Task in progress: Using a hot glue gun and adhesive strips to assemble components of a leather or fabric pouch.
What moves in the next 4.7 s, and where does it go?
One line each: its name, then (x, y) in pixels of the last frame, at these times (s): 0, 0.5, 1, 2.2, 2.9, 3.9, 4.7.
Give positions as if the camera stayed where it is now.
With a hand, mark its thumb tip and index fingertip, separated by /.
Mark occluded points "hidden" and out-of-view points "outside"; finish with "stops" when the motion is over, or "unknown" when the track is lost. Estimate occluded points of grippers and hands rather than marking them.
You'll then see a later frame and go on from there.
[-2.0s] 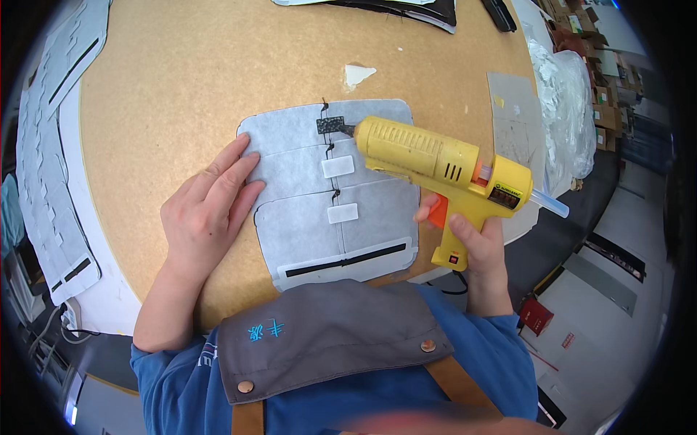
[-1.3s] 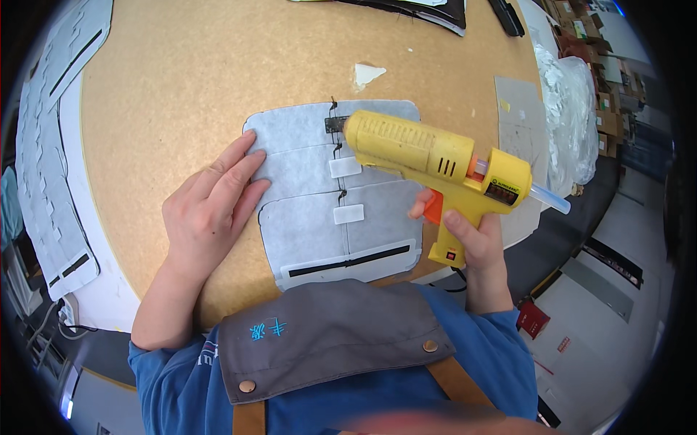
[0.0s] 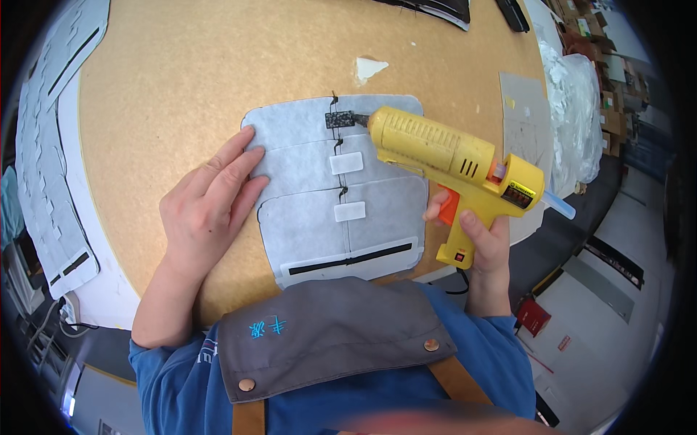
yellow hot glue gun: (463, 169) (457, 167) (454, 174) (460, 169) (535, 169) (548, 186) (548, 186)
bunch of small white strips: hidden hidden hidden hidden (203, 194) (277, 254) (266, 140)
small white strip: hidden hidden hidden hidden hidden (298, 252) (346, 123)
right hand: (461, 214)/(451, 173) (455, 215)/(448, 170) (450, 222)/(445, 178) (455, 214)/(450, 174) (538, 196)/(511, 175) (507, 208)/(515, 202) (364, 129)/(377, 131)

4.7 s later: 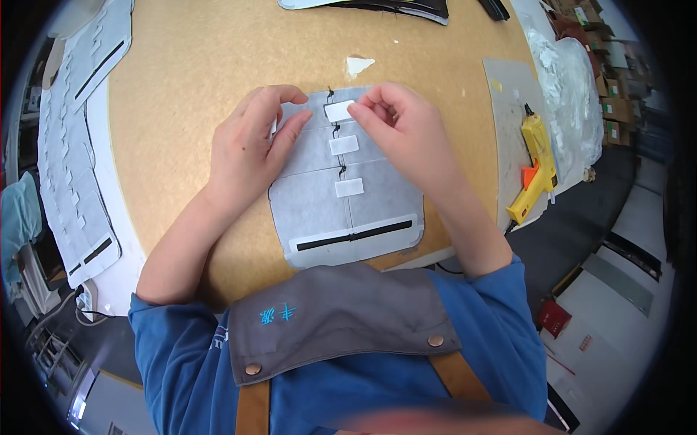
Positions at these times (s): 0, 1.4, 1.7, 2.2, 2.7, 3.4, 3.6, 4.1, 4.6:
bunch of small white strips: (273, 127) hidden hidden hidden (229, 142) (234, 137) (236, 136) (240, 132) (245, 216)
small white strip: (340, 111) (336, 109) (333, 108) (335, 108) (335, 108) (335, 108) (335, 108) (334, 108) (317, 130)
left hand: (302, 118)/(304, 101) (309, 135)/(330, 112) (309, 137)/(331, 112) (250, 118)/(245, 108) (260, 134)/(252, 125) (314, 136)/(325, 116) (310, 137)/(321, 117) (265, 130)/(254, 122) (279, 210)/(275, 210)
right hand: (355, 115)/(369, 117) (354, 149)/(351, 110) (352, 148)/(349, 109) (351, 152)/(340, 117) (356, 140)/(351, 100) (359, 134)/(354, 107) (356, 139)/(351, 103) (375, 122)/(391, 82) (376, 110)/(388, 74)

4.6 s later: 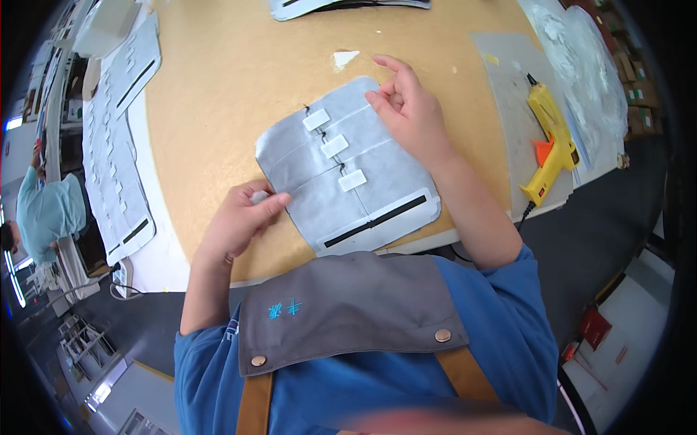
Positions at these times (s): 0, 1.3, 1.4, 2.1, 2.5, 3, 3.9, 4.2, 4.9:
stack of three grey pouch panels with white tabs: (346, 166) (134, 113) stops
bunch of small white strips: (259, 197) (123, 101) (121, 99) hidden hidden hidden hidden hidden hidden
grey and black zippered pouch panel: (303, 5) (303, 5) (303, 5) outside (296, 26) (347, 173) (308, 169) stops
grey and black zippered pouch panel: hidden outside outside outside outside outside outside outside (370, 200)
left hand: (288, 191)/(288, 194) (120, 100)/(116, 99) (130, 86)/(128, 85) (328, 5)/outside (264, 65)/(268, 51) (329, 200)/(332, 168) (326, 192)/(315, 161) (327, 201)/(321, 155) (317, 214)/(321, 199)
right hand: (372, 100)/(380, 66) (395, 94)/(396, 84) (395, 96)/(396, 88) (368, 112)/(383, 115) (394, 90)/(396, 88) (374, 71)/(387, 58) outside outside (444, 169)/(451, 138)

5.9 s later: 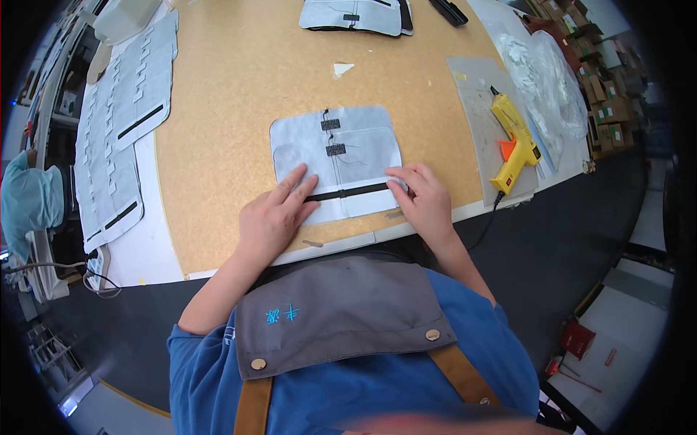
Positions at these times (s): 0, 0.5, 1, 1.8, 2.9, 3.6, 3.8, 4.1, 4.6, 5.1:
bunch of small white strips: hidden hidden hidden (290, 211) hidden hidden hidden hidden (271, 168) hidden
grey and black zippered pouch panel: (339, 172) (334, 158) (333, 137) stops
grey and black zippered pouch panel: (351, 13) (351, 13) (346, 9) (390, 194) (338, 187) stops
left hand: (311, 206)/(312, 180) (306, 194)/(303, 167) (282, 181)/(286, 167) (272, 173)/(318, 193) (290, 195)/(287, 181) (327, 162)/(329, 151) (316, 164)/(307, 159) (316, 168)/(315, 149) (290, 159)/(283, 147) (274, 147)/(273, 151)
right hand: (392, 185)/(390, 176) (396, 147)/(398, 134) (354, 32)/(352, 11) (390, 140)/(355, 134) (388, 162)/(386, 152) (386, 168)/(384, 158) (386, 168)/(385, 159) (384, 166)/(384, 157) (488, 149)/(511, 141) (503, 159)/(512, 160)

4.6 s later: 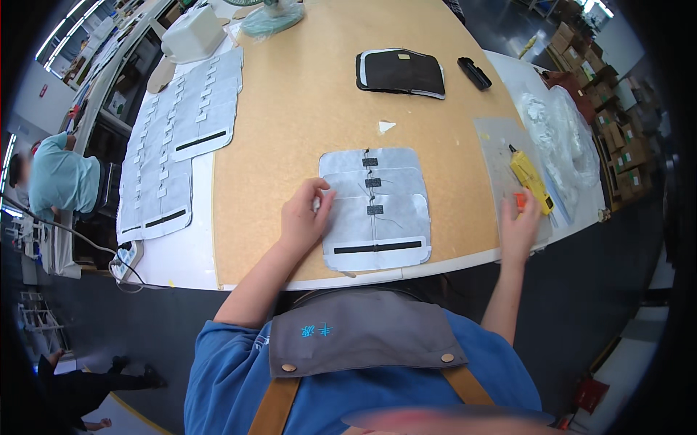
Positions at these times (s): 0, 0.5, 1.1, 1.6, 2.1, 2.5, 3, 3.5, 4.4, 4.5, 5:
yellow hot glue gun: (530, 182) (533, 186) (576, 196) (535, 201) (432, 237) (431, 240) (435, 239) (430, 235) (436, 235) (433, 232) (440, 238)
left hand: (334, 197)/(330, 186) (323, 185)/(321, 189) (294, 188)/(308, 182) (329, 222)/(328, 215) (338, 271)/(330, 241) stops
right hand: (505, 200)/(525, 191) (520, 210)/(529, 212) (545, 212)/(558, 207) (516, 242)/(526, 201) (441, 273)/(438, 239) (438, 276)/(437, 244) (440, 274)/(440, 243) (437, 270)/(435, 240) (442, 267)/(440, 236) (441, 266)/(440, 232) (446, 269)/(444, 240)

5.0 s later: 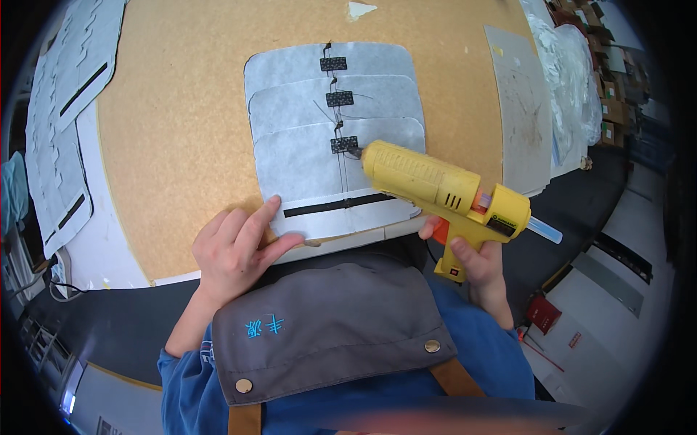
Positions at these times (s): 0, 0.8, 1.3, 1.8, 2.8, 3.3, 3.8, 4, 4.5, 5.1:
yellow hot glue gun: (449, 200) (439, 190) (460, 187) (453, 194) (463, 198) (547, 172) (547, 148) (548, 156) stops
bunch of small white strips: hidden hidden hidden hidden hidden hidden (201, 227) (243, 222) (287, 227) (284, 212)
small white strip: hidden hidden hidden hidden hidden hidden hidden hidden (301, 245) (320, 222)
left hand: (297, 236)/(273, 200) (295, 238)/(272, 201) (295, 236)/(272, 201) (295, 236)/(271, 201) (295, 236)/(271, 201) (294, 237)/(269, 199) (230, 241)/(210, 176) (257, 240)/(251, 155) (307, 236)/(288, 139) (295, 206)/(304, 151)
right hand: (451, 243)/(448, 196) (438, 238)/(434, 192) (453, 237)/(449, 190) (448, 241)/(443, 193) (452, 240)/(447, 193) (525, 194)/(488, 166) (545, 160)/(528, 157) (540, 165)/(539, 170) (322, 238)/(334, 215) (339, 225)/(350, 218)

